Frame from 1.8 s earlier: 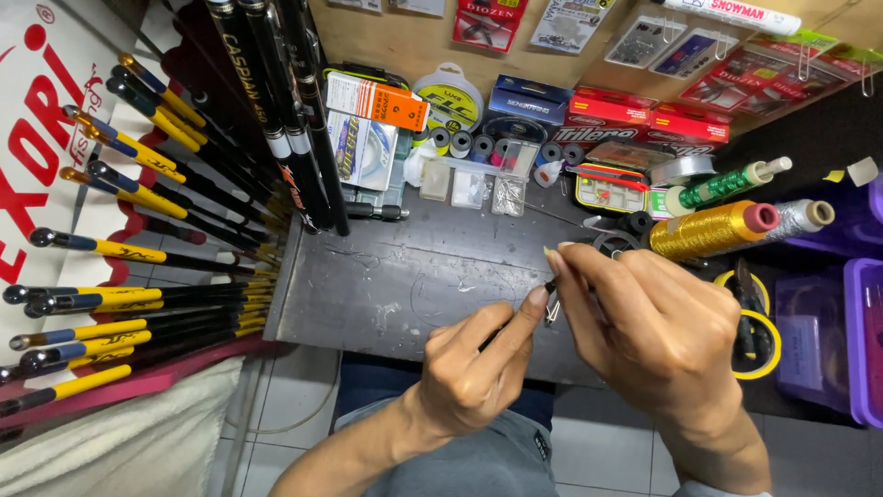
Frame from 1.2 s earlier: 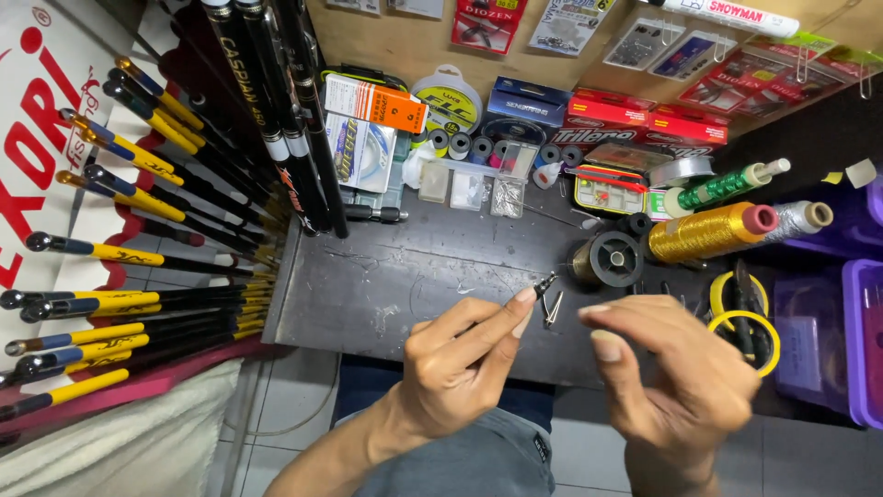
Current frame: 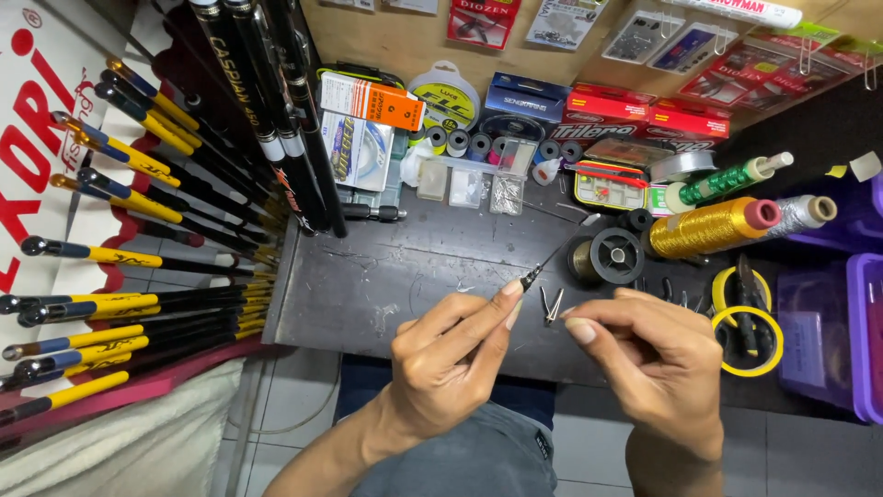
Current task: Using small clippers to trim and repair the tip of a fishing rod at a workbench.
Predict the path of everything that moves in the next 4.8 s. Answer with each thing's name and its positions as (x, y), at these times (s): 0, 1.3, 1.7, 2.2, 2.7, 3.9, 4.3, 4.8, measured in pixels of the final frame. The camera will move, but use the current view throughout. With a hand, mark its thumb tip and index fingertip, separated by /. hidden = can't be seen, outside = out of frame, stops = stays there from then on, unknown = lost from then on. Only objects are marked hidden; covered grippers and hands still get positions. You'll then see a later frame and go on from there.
left hand: (508, 308)/(514, 286) (509, 303)/(524, 288) (515, 313)/(526, 295) (523, 325)/(528, 295) (517, 327)/(527, 284) (519, 318)/(518, 285) (505, 312)/(528, 290) (501, 330)/(526, 283)
right hand: (572, 322)/(568, 322) (566, 323)/(552, 319) (557, 327)/(547, 302) (563, 314)/(551, 287) (570, 309)/(555, 284) (571, 323)/(555, 311) (572, 325)/(547, 309) (559, 348)/(513, 311)

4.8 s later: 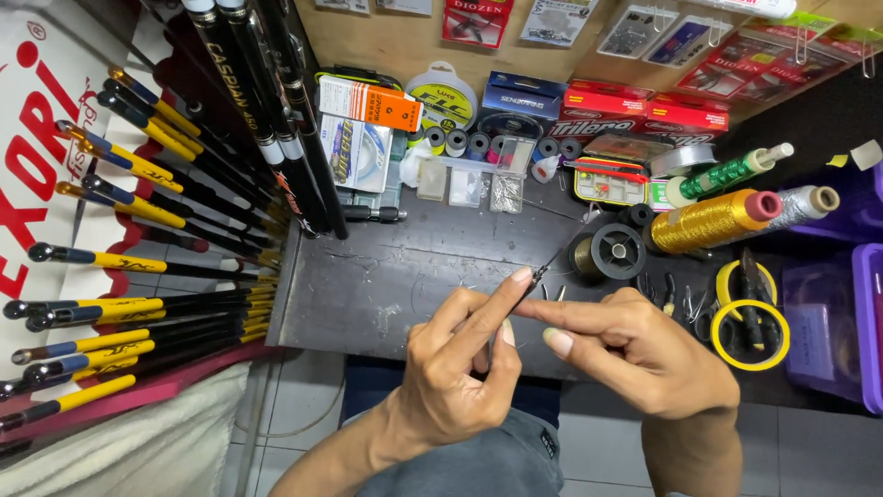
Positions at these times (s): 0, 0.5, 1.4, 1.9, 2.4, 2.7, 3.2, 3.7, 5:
thin black fishing rod tip section: (531, 280) (520, 285) (527, 294) (535, 300) (534, 299) (533, 298) (538, 303) (539, 299) (546, 298)
left hand: (499, 325)/(521, 277) (502, 317)/(509, 278) (525, 331)/(509, 307) (526, 335)/(525, 322) (529, 338)/(514, 326) (513, 331)/(530, 322) (520, 333)/(532, 324) (519, 329)/(531, 328) (526, 327)/(535, 302)
right hand: (557, 341)/(511, 306) (571, 343)/(537, 269) (579, 325)/(546, 254) (577, 325)/(540, 251) (581, 324)/(550, 249) (585, 323)/(557, 254) (577, 321)/(544, 252) (585, 322)/(558, 259) (582, 323)/(551, 257)

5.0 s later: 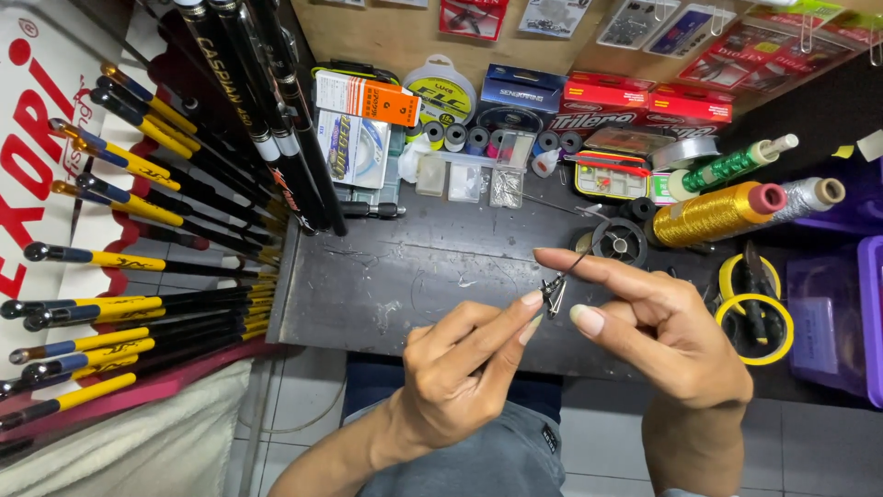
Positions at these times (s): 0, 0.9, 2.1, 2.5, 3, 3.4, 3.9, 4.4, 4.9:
thin black fishing rod tip section: (544, 294) (539, 288) (536, 292) (536, 297) (512, 274) (451, 256) (457, 253) (447, 253) (498, 286)
strand of thin fishing line: hidden hidden (594, 267) (567, 258) (602, 286) (556, 218) (618, 227) (634, 271) (608, 276)
left hand: (524, 323)/(532, 298) (511, 314)/(527, 298) (503, 318)/(522, 302) (506, 325)/(523, 309) (486, 301)/(498, 283) (438, 288)/(438, 270) (440, 283)/(444, 266) (439, 286)/(433, 268) (483, 317)/(486, 296)
right hand: (581, 319)/(549, 252) (636, 265)/(616, 215) (640, 300)/(633, 314) (598, 242)/(602, 256) (689, 309)/(673, 288) (654, 173)/(663, 179) (858, 127)/(845, 138) (769, 292)/(764, 287) (618, 317)/(617, 282)

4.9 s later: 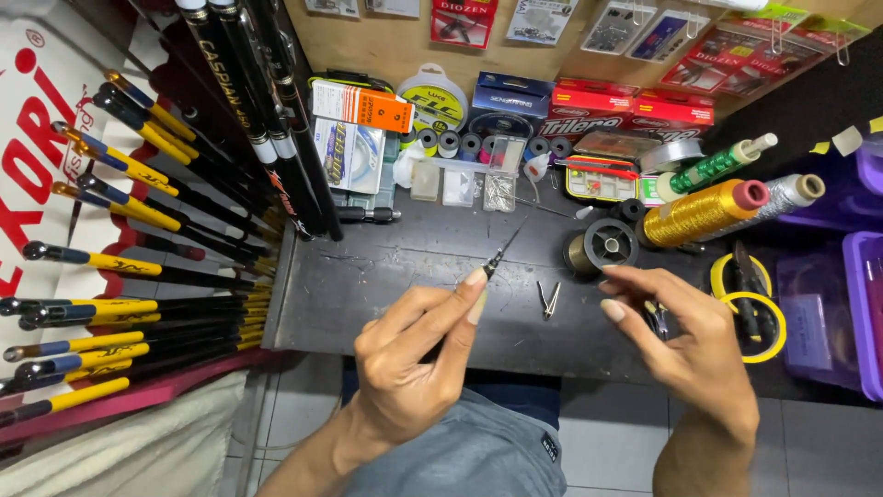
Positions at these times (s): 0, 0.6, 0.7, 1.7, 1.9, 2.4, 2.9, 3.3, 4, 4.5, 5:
thin black fishing rod tip section: (488, 269) (511, 269) (510, 267) (501, 259) (504, 260) (507, 262) (504, 265) (504, 266) (512, 268) (516, 268) (511, 275)
strand of thin fishing line: (599, 272) (533, 278) (523, 279) (514, 282) (519, 286) (532, 295) (544, 304) (549, 309) hidden hidden hidden
left hand: (475, 302)/(477, 278) (494, 302)/(501, 276) (493, 300)/(500, 274) (484, 293)/(487, 265) (488, 295)/(491, 268) (492, 297)/(496, 270) (490, 299)/(490, 272) (491, 300)/(491, 273) (493, 301)/(502, 265) (500, 298)/(507, 262) (524, 307)/(500, 283)
right hand: (608, 306)/(606, 272) (541, 285)/(531, 281) (541, 285)/(536, 285) (530, 292)/(531, 299) (532, 277)/(515, 253) (563, 290)/(549, 290) (586, 318)/(585, 314) (592, 329)/(595, 325) (605, 313)/(609, 305) (619, 315)/(622, 309) (634, 321)/(642, 317)

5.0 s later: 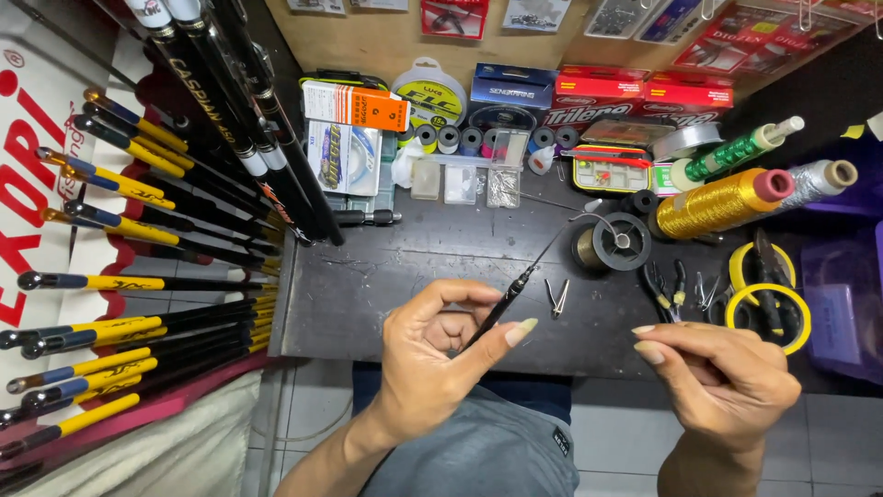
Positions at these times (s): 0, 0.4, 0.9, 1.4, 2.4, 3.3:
thin black fishing rod tip section: (509, 295) (521, 297) (527, 300) (532, 306) (539, 313) (540, 327)
left hand: (523, 330)/(498, 304) (516, 331)/(505, 327) (530, 334)/(518, 309) (532, 342)/(518, 328) (522, 338)/(535, 335) (537, 352)/(521, 312)
right hand: (643, 335)/(653, 330) (640, 329)/(651, 322) (641, 325)/(653, 323) (639, 328)/(649, 324) (618, 326)/(627, 324) (595, 329)/(606, 324)

